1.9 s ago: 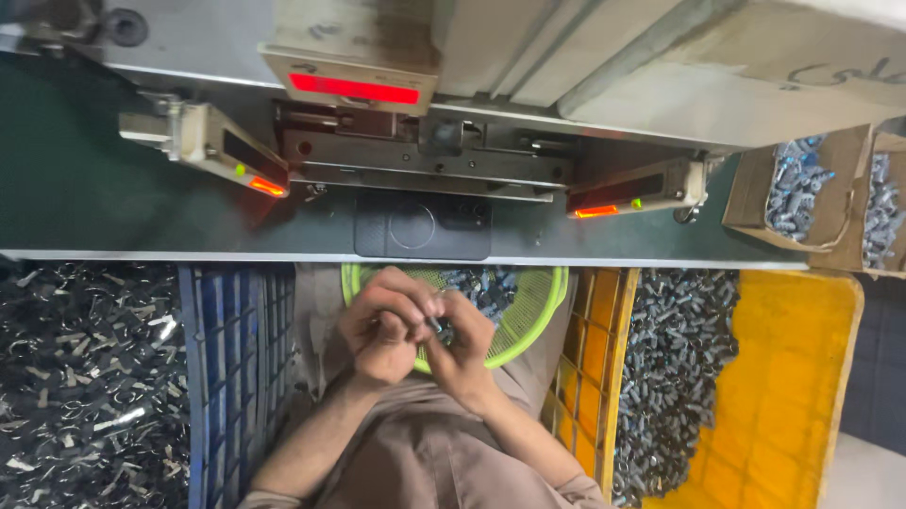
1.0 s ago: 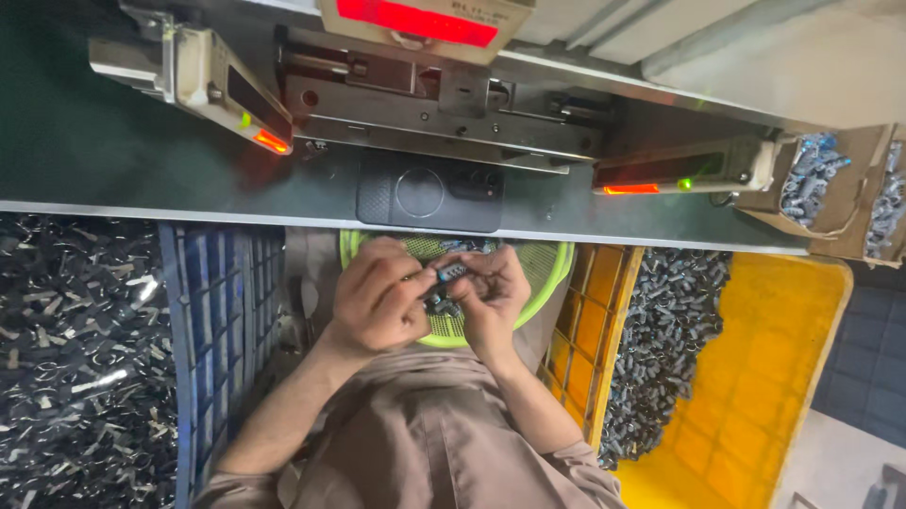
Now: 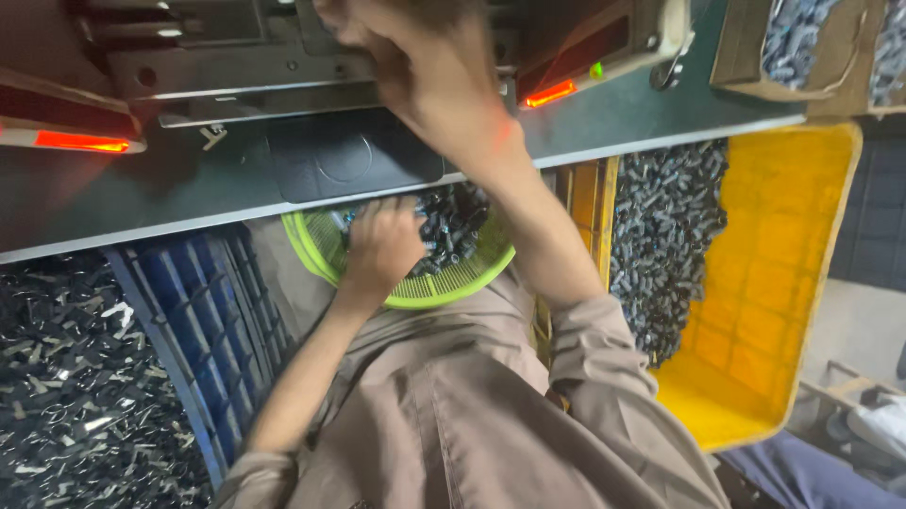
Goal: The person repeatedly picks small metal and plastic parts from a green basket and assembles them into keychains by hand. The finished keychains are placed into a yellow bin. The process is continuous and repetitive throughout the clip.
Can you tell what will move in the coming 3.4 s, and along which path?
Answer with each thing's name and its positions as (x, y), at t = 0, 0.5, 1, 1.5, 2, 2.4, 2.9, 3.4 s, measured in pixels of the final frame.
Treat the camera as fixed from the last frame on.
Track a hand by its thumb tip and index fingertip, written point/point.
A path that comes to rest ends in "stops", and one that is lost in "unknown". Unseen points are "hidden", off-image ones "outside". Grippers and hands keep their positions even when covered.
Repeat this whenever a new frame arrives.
grey and blue plastic part: (373, 80) (339, 12) (339, 12) hidden hidden hidden hidden hidden
grey and blue plastic part: hidden hidden (396, 234) (416, 228) (418, 235) (406, 93) (327, 3) (327, 3)
bunch of dark metal strips: hidden hidden (363, 241) (365, 251) (337, 260) (256, 156) (244, 172) (335, 273)
left hand: (423, 217)/(418, 207) (400, 274)/(430, 265) (384, 245)/(386, 228) (401, 243)/(392, 234) (364, 250)/(366, 240) (296, 133)/(280, 172) (274, 141)/(264, 180) (383, 238)/(376, 236)

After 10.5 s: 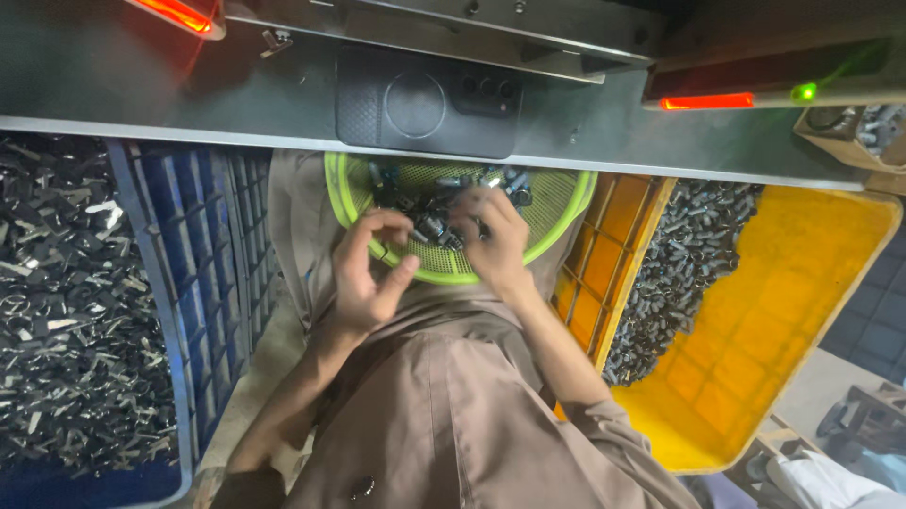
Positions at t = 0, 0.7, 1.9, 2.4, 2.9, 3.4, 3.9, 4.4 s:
grey and blue plastic part: (481, 228) (463, 235) hidden hidden hidden hidden hidden hidden
grey and blue plastic part: hidden hidden (410, 244) (440, 237) (365, 272) (511, 165) (425, 270) (435, 276)
left hand: (413, 256)/(402, 228) (417, 282)/(412, 270) (377, 262)/(374, 258) (404, 261)/(414, 246) (338, 352)/(313, 357) (193, 241)/(179, 243) (449, 281)/(423, 254) (425, 286)/(436, 266)
right hand: (456, 218)/(455, 208) (447, 239)/(476, 217) (406, 236)/(411, 221) (446, 242)/(469, 223) (382, 236)/(401, 230) (499, 193)/(520, 139) (425, 260)/(440, 245) (441, 265)/(430, 258)

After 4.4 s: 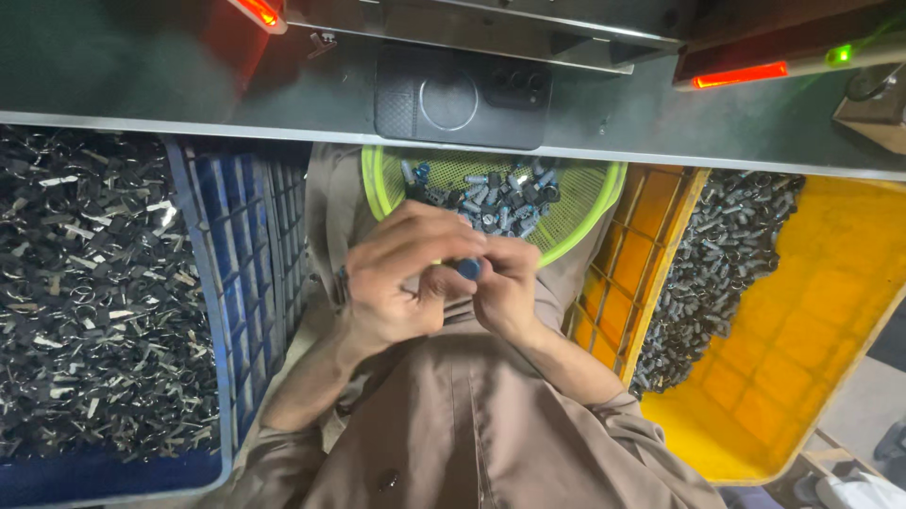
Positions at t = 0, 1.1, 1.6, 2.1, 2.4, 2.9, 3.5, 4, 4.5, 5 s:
grey and blue plastic part: (467, 267) (477, 239) (570, 61) hidden hidden hidden hidden hidden hidden hidden
grey and blue plastic part: hidden hidden hidden hidden hidden (490, 238) (510, 222) (518, 194) (520, 103) outside
left hand: (459, 275)/(470, 253) (466, 246)/(479, 223) (444, 230)/(444, 203) (445, 227)/(448, 216) (486, 200)/(486, 181) (471, 263)/(496, 253) (479, 230)/(469, 202) (473, 269)/(468, 257) (439, 237)/(440, 241) (443, 173)/(431, 116)
right hand: (473, 258)/(461, 252) (476, 246)/(469, 235) (573, 65)/(601, 46) unknown

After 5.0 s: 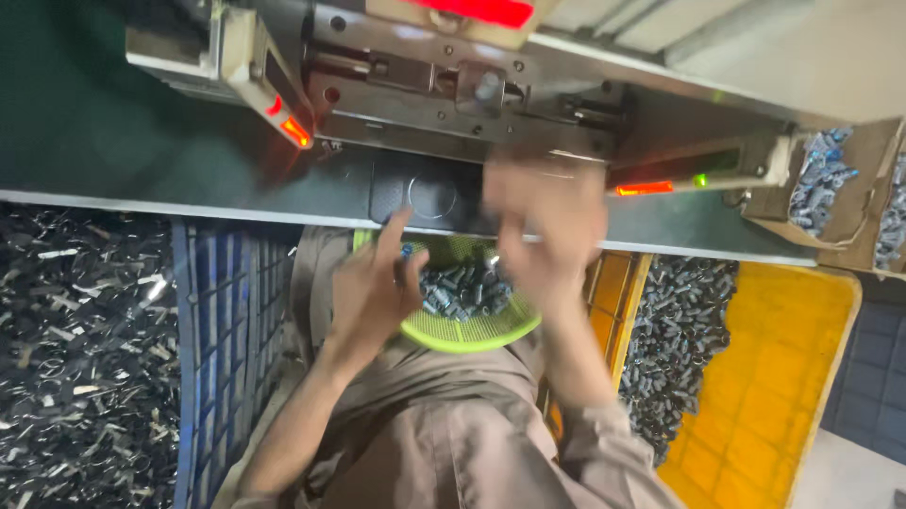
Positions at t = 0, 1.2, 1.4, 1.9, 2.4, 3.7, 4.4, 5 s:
grey and blue plastic part: hidden (464, 276) (522, 237) hidden hidden hidden hidden hidden
grey and blue plastic part: hidden hidden hidden hidden hidden (489, 198) (489, 91) (489, 91)
left hand: (424, 258)/(415, 213) (206, 284)/(202, 328) (366, 343)/(412, 337) (448, 290)/(441, 278) (426, 285)/(425, 270) (392, 308)/(397, 298) (382, 322)/(389, 318) (396, 332)/(391, 321)
right hand: (509, 201)/(492, 187) (462, 288)/(472, 265) (513, 226)/(539, 226) (495, 132)/(500, 128) (439, 225)/(435, 207) (500, 194)/(522, 188) (419, 304)/(413, 263) (418, 312)/(444, 296)

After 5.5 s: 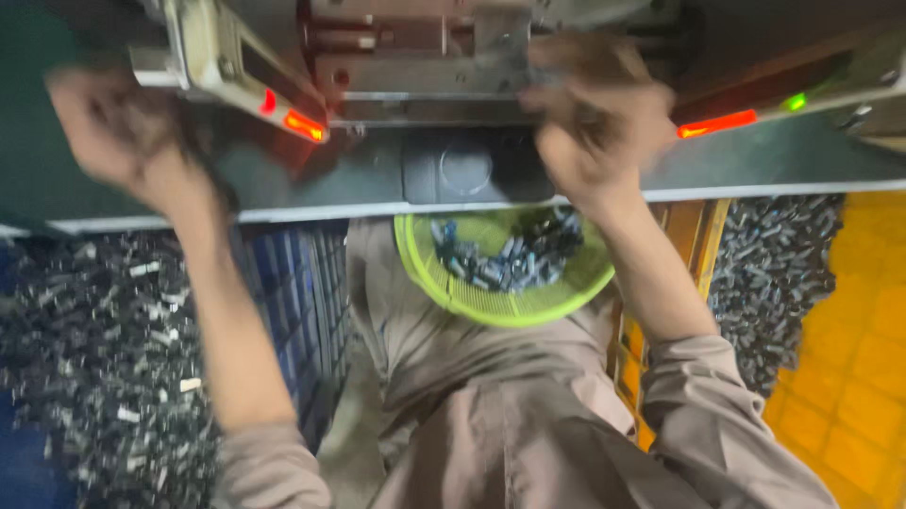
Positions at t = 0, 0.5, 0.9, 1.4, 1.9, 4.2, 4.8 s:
grey and blue plastic part: (532, 71) (521, 59) (512, 50) (501, 38) (501, 38) hidden hidden
left hand: (156, 78)/(100, 50) outside outside outside (172, 108)/(186, 86) outside (447, 102)/(459, 96)
right hand: (551, 96)/(584, 79) (528, 89)/(511, 52) (522, 86)/(505, 46) (467, 253)/(463, 261) (662, 470)/(671, 444) (501, 294)/(506, 276) (497, 293)/(504, 277)

